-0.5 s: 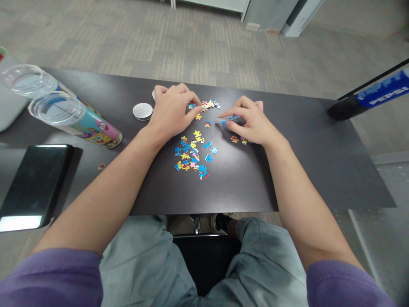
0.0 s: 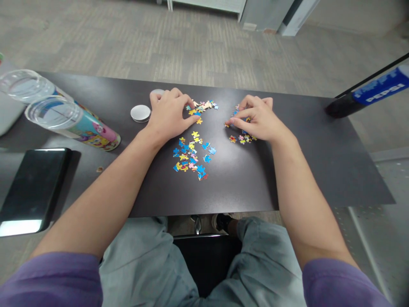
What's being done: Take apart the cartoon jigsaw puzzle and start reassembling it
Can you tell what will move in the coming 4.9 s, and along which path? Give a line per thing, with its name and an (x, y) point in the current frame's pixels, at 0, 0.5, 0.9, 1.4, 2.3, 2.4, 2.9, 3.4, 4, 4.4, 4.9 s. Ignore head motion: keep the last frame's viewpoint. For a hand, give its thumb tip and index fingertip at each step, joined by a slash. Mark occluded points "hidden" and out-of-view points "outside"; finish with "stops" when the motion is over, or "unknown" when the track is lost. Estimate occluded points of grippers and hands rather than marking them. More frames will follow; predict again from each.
yellow puzzle piece: (199, 121) (203, 123) (210, 129) hidden hidden hidden hidden hidden hidden hidden hidden
blue puzzle piece: hidden (202, 116) (202, 116) (209, 127) hidden hidden hidden hidden hidden hidden hidden
yellow puzzle piece: hidden hidden hidden hidden (213, 133) (205, 141) stops
left hand: (197, 116)/(193, 111) (197, 114)/(198, 113) (195, 112)/(199, 115) (202, 117)/(205, 118) (206, 129)/(202, 111) (205, 123)/(201, 110) (193, 107)/(189, 104) (189, 109)/(192, 107) (186, 104)/(192, 106) (189, 102)/(184, 110) (184, 108)/(181, 111)
right hand: (226, 120)/(226, 124) (209, 132)/(202, 127) (213, 127)/(208, 127) (216, 125)/(211, 123) (214, 127)/(209, 123) (214, 127)/(209, 122) (205, 138)/(205, 119) (214, 126)/(213, 113) stops

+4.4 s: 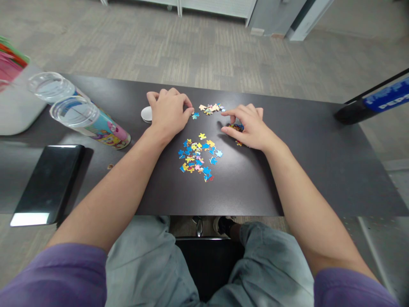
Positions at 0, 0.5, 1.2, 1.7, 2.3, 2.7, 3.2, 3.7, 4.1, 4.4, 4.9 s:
light blue puzzle piece: (196, 116) (196, 116) (201, 125) (208, 137) hidden hidden hidden hidden hidden hidden hidden
green and yellow puzzle piece: hidden hidden hidden hidden hidden hidden (217, 124) (220, 135) (220, 135) (220, 135) (227, 138)
blue puzzle piece: hidden hidden hidden hidden hidden hidden hidden (224, 119) (223, 123) (221, 128) (223, 128)
left hand: (197, 105)/(191, 112) (191, 111)/(189, 113) (204, 120)/(194, 111) (204, 109)/(190, 110) (213, 137)/(208, 108) (213, 132)/(219, 117) (215, 127)/(216, 124) (217, 132)/(220, 130) (213, 126)/(215, 123) (211, 121)/(211, 122) (211, 120)/(214, 120)
right hand: (221, 129)/(220, 118) (221, 128)/(220, 119) (221, 128)/(220, 117) (221, 129)/(219, 118) (224, 126)/(224, 127) (230, 120)/(232, 119) (222, 127)/(219, 123) (224, 124)/(222, 119) (224, 124)/(226, 123) (225, 128)/(225, 129) (225, 133)/(225, 122)

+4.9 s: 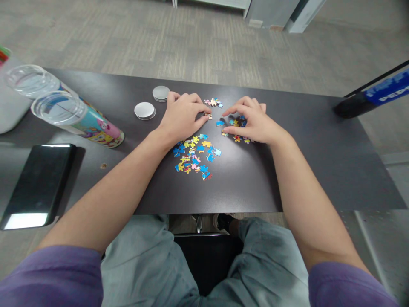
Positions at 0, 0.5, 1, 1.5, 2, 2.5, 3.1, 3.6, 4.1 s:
blue puzzle piece: (210, 116) (208, 116) (208, 120) (211, 122) (212, 123) (210, 124) hidden hidden hidden
red puzzle piece: hidden hidden (199, 111) (201, 116) (201, 116) (205, 122) hidden hidden hidden
left hand: (207, 115)/(210, 116) (205, 115)/(206, 116) (200, 107)/(201, 108) (199, 105)/(201, 109) (200, 107)/(198, 109) (207, 115)/(204, 113) (212, 130)/(205, 113) (214, 133)/(210, 116) (212, 134)/(210, 124)
right hand: (222, 129)/(222, 117) (227, 120)/(225, 122) (213, 123)/(208, 117) (212, 123)/(211, 121) (216, 124)/(217, 124) (219, 123)/(212, 125) (226, 117)/(226, 109) (236, 102)/(239, 101) (239, 111)/(242, 107)

